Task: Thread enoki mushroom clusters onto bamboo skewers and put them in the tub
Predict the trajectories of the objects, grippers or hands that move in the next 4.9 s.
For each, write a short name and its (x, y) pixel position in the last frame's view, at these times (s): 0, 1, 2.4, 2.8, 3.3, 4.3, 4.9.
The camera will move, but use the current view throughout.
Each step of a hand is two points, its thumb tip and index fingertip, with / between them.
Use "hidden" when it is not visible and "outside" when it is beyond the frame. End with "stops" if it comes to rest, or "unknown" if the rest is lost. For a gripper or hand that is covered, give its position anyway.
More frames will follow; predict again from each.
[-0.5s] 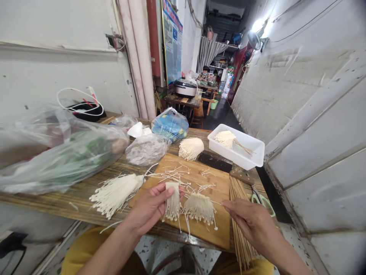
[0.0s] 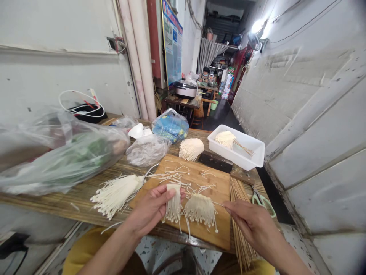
enoki mushroom cluster: (173, 202) (178, 205) (180, 204) (178, 195) (179, 193) (177, 202) (178, 201)
wide enoki mushroom cluster: (201, 209) (202, 209) (195, 206) (192, 198) (194, 196) (195, 207) (196, 203)
bamboo skewer: (218, 203) (218, 204) (209, 200) (206, 191) (207, 194) (210, 200) (208, 199)
left hand: (178, 191)/(181, 189) (183, 197)/(188, 195) (180, 196)/(186, 194) (189, 195)/(189, 187) (188, 192)/(189, 187) (185, 195)/(189, 192) (186, 194)/(189, 190)
right hand: (231, 210)/(222, 213) (229, 208)/(222, 212) (217, 202)/(215, 210) (211, 193)/(210, 202) (213, 196)/(210, 204) (217, 203)/(214, 211) (213, 201)/(207, 206)

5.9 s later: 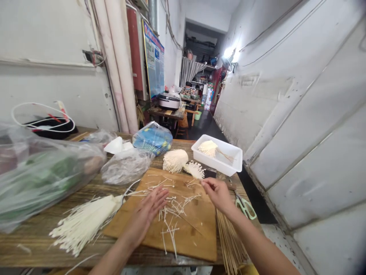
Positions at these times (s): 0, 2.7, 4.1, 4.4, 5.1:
loose enoki strands: (173, 208) (173, 208) (170, 197) stops
left hand: (155, 189)/(163, 184) (143, 213)/(142, 223) (160, 187)/(150, 174) (164, 187)/(158, 177) (174, 215)/(164, 195)
right hand: (202, 182)/(199, 187) (240, 215)/(241, 220) (201, 221)/(200, 222) (199, 223)/(201, 222) unknown

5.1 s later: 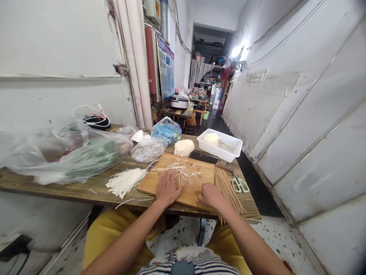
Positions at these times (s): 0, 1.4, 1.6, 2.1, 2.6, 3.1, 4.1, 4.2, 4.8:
bamboo skewer: hidden (201, 166) (196, 169) (196, 172) (192, 169) (191, 169) stops
enoki mushroom cluster: hidden hidden hidden hidden (133, 175) (134, 174) (166, 164) stops
loose enoki strands: (180, 170) (168, 165) stops
left hand: (182, 183)/(174, 170) (122, 176)/(123, 174) (117, 186)/(117, 182) (138, 177)/(136, 173) (139, 177)/(138, 176) (136, 177)/(134, 172) (169, 157)/(170, 159) (171, 156)/(172, 159) (172, 157)/(173, 160)

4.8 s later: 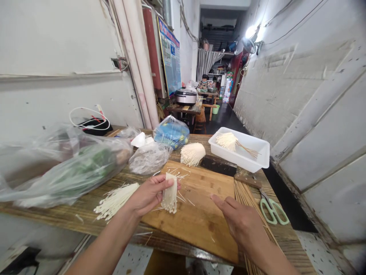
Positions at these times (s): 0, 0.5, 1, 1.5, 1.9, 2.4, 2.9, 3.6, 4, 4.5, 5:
bamboo skewer: (201, 192) (203, 193) (205, 195) (204, 194) (204, 192) (205, 195) (206, 199) (210, 199) (218, 196) (217, 199) (214, 201)
enoki mushroom cluster: (170, 192) (172, 195) (174, 199) (179, 198) (187, 200) (188, 203) (192, 210) (199, 208) (208, 197) (206, 201) (204, 202)
left hand: (175, 181)/(178, 182) (179, 185)/(181, 187) (182, 188)/(184, 189) (187, 190)/(188, 190) (194, 196)/(197, 190) (192, 195)/(196, 193) (195, 201)/(200, 201) (202, 200)/(205, 209) (156, 188)/(159, 184) (135, 191)/(135, 181) (131, 188)/(130, 182)
right hand: (230, 208)/(212, 197) (233, 210)/(214, 198) (231, 208)/(216, 200) (230, 209)/(215, 199) (223, 203)/(209, 195) (225, 206)/(211, 198) (225, 207)/(208, 202) (213, 203)/(210, 209) (226, 205)/(221, 200) (224, 208)/(220, 203) (222, 210)/(218, 206)

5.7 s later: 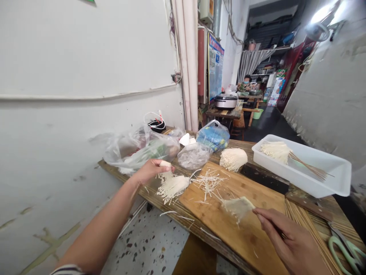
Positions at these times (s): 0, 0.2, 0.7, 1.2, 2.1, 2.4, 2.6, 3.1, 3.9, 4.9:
bamboo skewer: (250, 208) (252, 207) (273, 213) (272, 212) (276, 216) (276, 216) (277, 218) (277, 217) (276, 215) (271, 210)
enoki mushroom cluster: (238, 207) (237, 209) (260, 218) (260, 216) (264, 221) (263, 221) (264, 223) (265, 222) (264, 221) (259, 216)
enoki mushroom cluster: (166, 171) (184, 179) (220, 199) (222, 199) (222, 201) (223, 201) (224, 202) (223, 201) (224, 202) (232, 205)
left hand: (172, 169)/(173, 170) (189, 171)/(191, 171) (229, 192)/(227, 191) (231, 193)/(230, 190) (233, 195)/(231, 193) (235, 196)/(232, 194) (236, 197)/(233, 194) (235, 196)/(233, 195) (235, 198)/(235, 198) (244, 202)/(244, 202)
right hand: (263, 222)/(255, 215) (263, 219)/(250, 210) (281, 226)/(262, 214) (280, 223)/(260, 211) (285, 229)/(264, 216) (284, 229)/(263, 216) (285, 230)/(264, 216) (287, 230)/(265, 218) (286, 227)/(265, 219) (279, 218)/(262, 214)

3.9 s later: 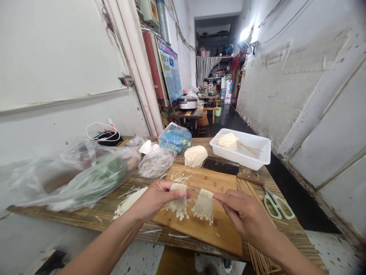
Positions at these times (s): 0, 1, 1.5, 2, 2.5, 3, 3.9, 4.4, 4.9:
bamboo skewer: (212, 196) (208, 192) (209, 191) (205, 189) (201, 193) (203, 190) (257, 133) (239, 139) (245, 144)
enoki mushroom cluster: (204, 204) (200, 201) (198, 200) (195, 195) (195, 197) (195, 195) (242, 135) (231, 139) (231, 139)
enoki mushroom cluster: (178, 199) (183, 200) (181, 197) (182, 197) (179, 197) (181, 196) (232, 134) (225, 137) (225, 139)
left hand: (186, 193)/(189, 193) (192, 194)/(195, 194) (184, 185)/(192, 187) (186, 184)/(193, 184) (191, 191)/(195, 192) (193, 189)/(199, 190) (184, 204)/(184, 188) unknown
right hand: (224, 202)/(211, 201) (219, 197)/(207, 198) (219, 194)/(209, 195) (213, 191)/(204, 191) (209, 193)/(206, 199) (208, 191)/(205, 198) (266, 140)/(262, 140) (240, 140)/(242, 138) (251, 174)/(254, 176)

